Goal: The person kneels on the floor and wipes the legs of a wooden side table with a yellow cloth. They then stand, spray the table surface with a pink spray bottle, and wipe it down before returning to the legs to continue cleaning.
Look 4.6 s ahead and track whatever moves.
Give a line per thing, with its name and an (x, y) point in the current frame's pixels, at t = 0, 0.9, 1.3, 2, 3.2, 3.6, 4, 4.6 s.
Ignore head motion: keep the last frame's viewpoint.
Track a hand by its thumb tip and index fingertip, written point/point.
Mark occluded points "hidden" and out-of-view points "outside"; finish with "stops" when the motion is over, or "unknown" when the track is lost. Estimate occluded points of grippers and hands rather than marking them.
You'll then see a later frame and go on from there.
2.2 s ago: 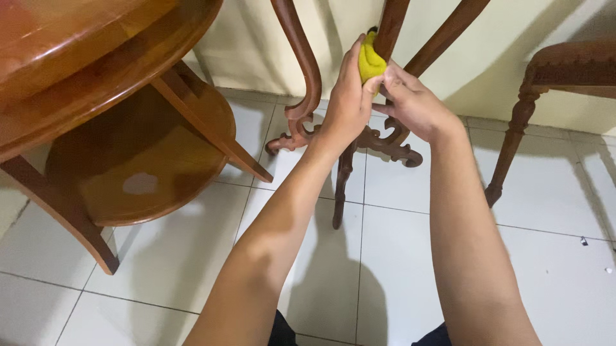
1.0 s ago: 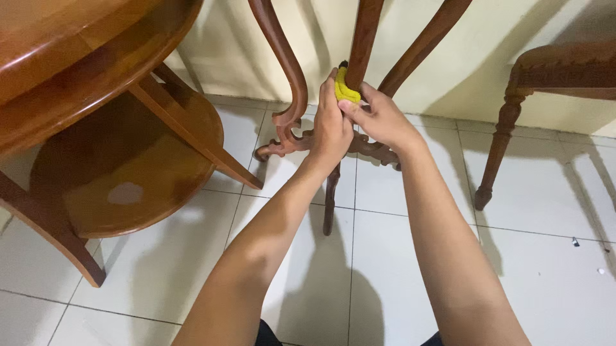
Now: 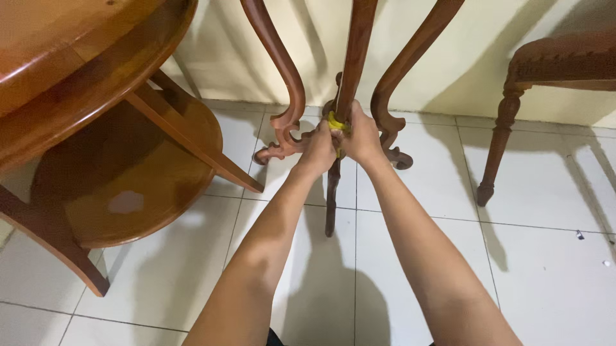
yellow and black cloth: (336, 125) (348, 51) (363, 36) (371, 37) (362, 79) (364, 58) (372, 43) (370, 46)
left hand: (333, 137)/(332, 120) (352, 68)/(326, 14) (358, 63)/(342, 10) (341, 69)/(354, 26) (338, 63)/(355, 32) (334, 61)/(351, 34) (334, 60)/(350, 36) (343, 72)/(340, 51)
right hand: (332, 132)/(345, 105) (368, 51)/(378, 55) (370, 41)/(381, 24) (383, 34)/(378, 11) (355, 82)/(373, 50) (361, 72)/(375, 40) (375, 52)/(374, 25) (370, 57)/(377, 29)

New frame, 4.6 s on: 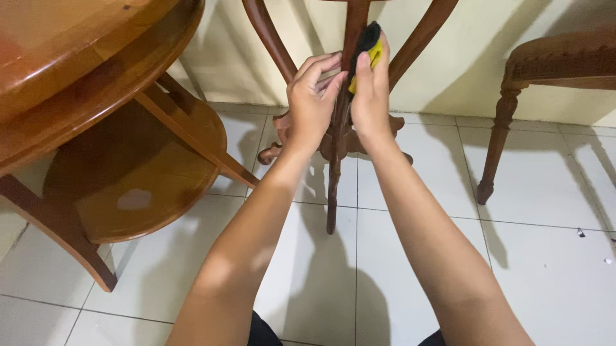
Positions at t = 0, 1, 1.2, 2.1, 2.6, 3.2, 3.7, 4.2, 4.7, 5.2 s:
yellow and black cloth: (368, 50) (369, 67) (367, 52) (362, 98) (358, 102) (350, 120) (349, 117) (348, 112) (353, 102) (361, 84)
left hand: (343, 75)/(340, 55) (346, 79)/(340, 60) (342, 80)/(342, 59) (349, 78)/(342, 60) (346, 80)/(341, 59) (339, 106)/(335, 109) (339, 111)/(335, 120) (335, 113)/(338, 121) (336, 111)/(341, 116) (341, 99)/(340, 103)
right hand: (368, 60)/(375, 35) (367, 69)/(361, 60) (368, 65)/(383, 37) (364, 92)/(351, 83) (359, 96)/(351, 90) (347, 117)/(346, 108) (335, 126)/(362, 104) (338, 124)/(354, 99) (337, 111)/(361, 91) (355, 99)/(364, 61)

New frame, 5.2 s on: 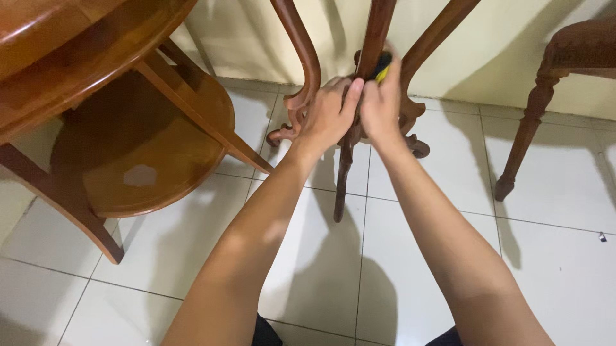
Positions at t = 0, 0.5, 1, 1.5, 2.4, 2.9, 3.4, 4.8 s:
yellow and black cloth: (381, 67) (376, 72) (370, 90) (359, 111) (363, 109) (356, 114) (347, 118) (344, 13)
left hand: (358, 83)/(356, 88) (360, 103)/(356, 69) (352, 110)/(356, 63) (352, 118)/(350, 69) (358, 117)/(356, 87) (358, 125)/(356, 89) (346, 106)/(340, 96) (343, 38)/(348, 23)
right hand: (373, 84)/(386, 41) (385, 70)/(382, 52) (362, 97)/(373, 70) (346, 119)/(358, 93) (352, 109)/(369, 103) (358, 127)/(352, 111) (369, 106)/(379, 102) (380, 91)/(373, 37)

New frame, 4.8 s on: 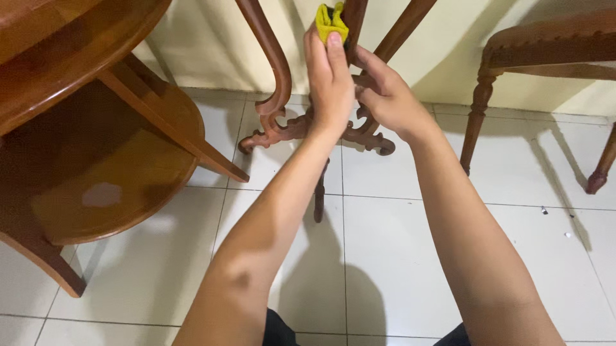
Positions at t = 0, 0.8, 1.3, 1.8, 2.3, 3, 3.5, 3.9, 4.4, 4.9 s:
yellow and black cloth: (331, 24) (351, 64) (348, 66) (352, 65) (339, 72) (336, 85) (338, 65) (336, 71) (332, 80) (338, 93)
left hand: (331, 46)/(333, 33) (356, 78)/(334, 44) (353, 83)/(336, 51) (353, 87)/(336, 53) (343, 93)/(325, 58) (338, 103)/(330, 70) (348, 83)/(328, 48) (346, 87)/(328, 57) (336, 90)/(333, 72) (343, 107)/(327, 76)
right hand: (363, 94)/(355, 47) (379, 57)/(349, 67) (379, 52)/(376, 21) (373, 56)/(367, 23) (375, 55)/(349, 46) (373, 65)/(354, 42) (356, 74)/(361, 48) (352, 77)/(347, 48) (344, 82)/(348, 46) (344, 85)/(354, 45)

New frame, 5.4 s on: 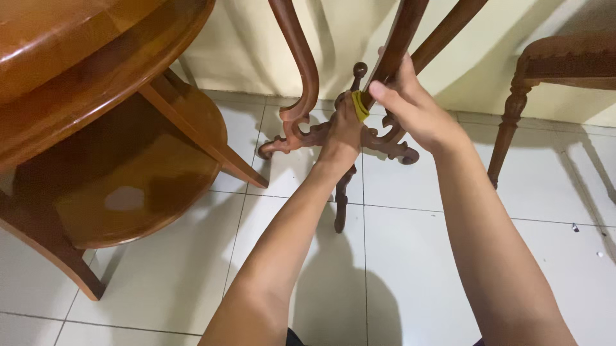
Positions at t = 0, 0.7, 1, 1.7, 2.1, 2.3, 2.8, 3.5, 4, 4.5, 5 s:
yellow and black cloth: (359, 106) (357, 104) (351, 120) (354, 107) (349, 116) (354, 116) (355, 120) (357, 133) (353, 152) (351, 160) (351, 153)
left hand: (358, 124)/(347, 89) (358, 117)/(345, 87) (353, 128)/(344, 102) (359, 121)/(348, 94) (355, 146)/(343, 107) (349, 133)/(343, 102) (347, 143)/(342, 107) (349, 138)/(343, 112) (353, 152)/(344, 143) (347, 157)/(346, 161) (349, 156)/(336, 120)
right hand: (377, 88)/(389, 48) (385, 78)/(387, 52) (381, 80)/(385, 48) (366, 85)/(371, 56) (351, 125)/(362, 106) (353, 127)/(361, 111) (349, 131)/(355, 114) (357, 134)/(368, 133) (351, 155)/(353, 155) (353, 164)/(352, 158) (354, 157)/(365, 147)

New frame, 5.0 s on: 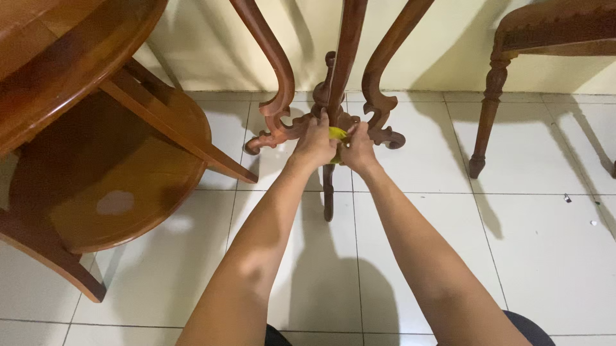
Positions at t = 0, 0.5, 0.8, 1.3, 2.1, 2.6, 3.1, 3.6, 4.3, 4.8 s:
yellow and black cloth: (338, 139) (334, 134) (348, 133) (339, 108) (346, 112) (344, 112) (336, 131) (328, 151) (327, 150) (329, 156)
left hand: (336, 142)/(321, 107) (331, 139)/(322, 109) (332, 128)/(318, 100) (330, 123)/(326, 90) (332, 120)/(330, 105) (334, 119)/(332, 97) (334, 123)/(329, 100) (335, 130)/(327, 108) (330, 131)/(320, 110) (330, 132)/(323, 110)
right hand: (341, 143)/(352, 133) (325, 158)/(338, 137) (361, 136)/(361, 130) (341, 109)/(340, 101) (341, 112)/(337, 106) (344, 113)/(334, 107) (335, 130)/(329, 124) (326, 146)/(327, 145) (327, 150)/(325, 144) (329, 160)/(328, 160)

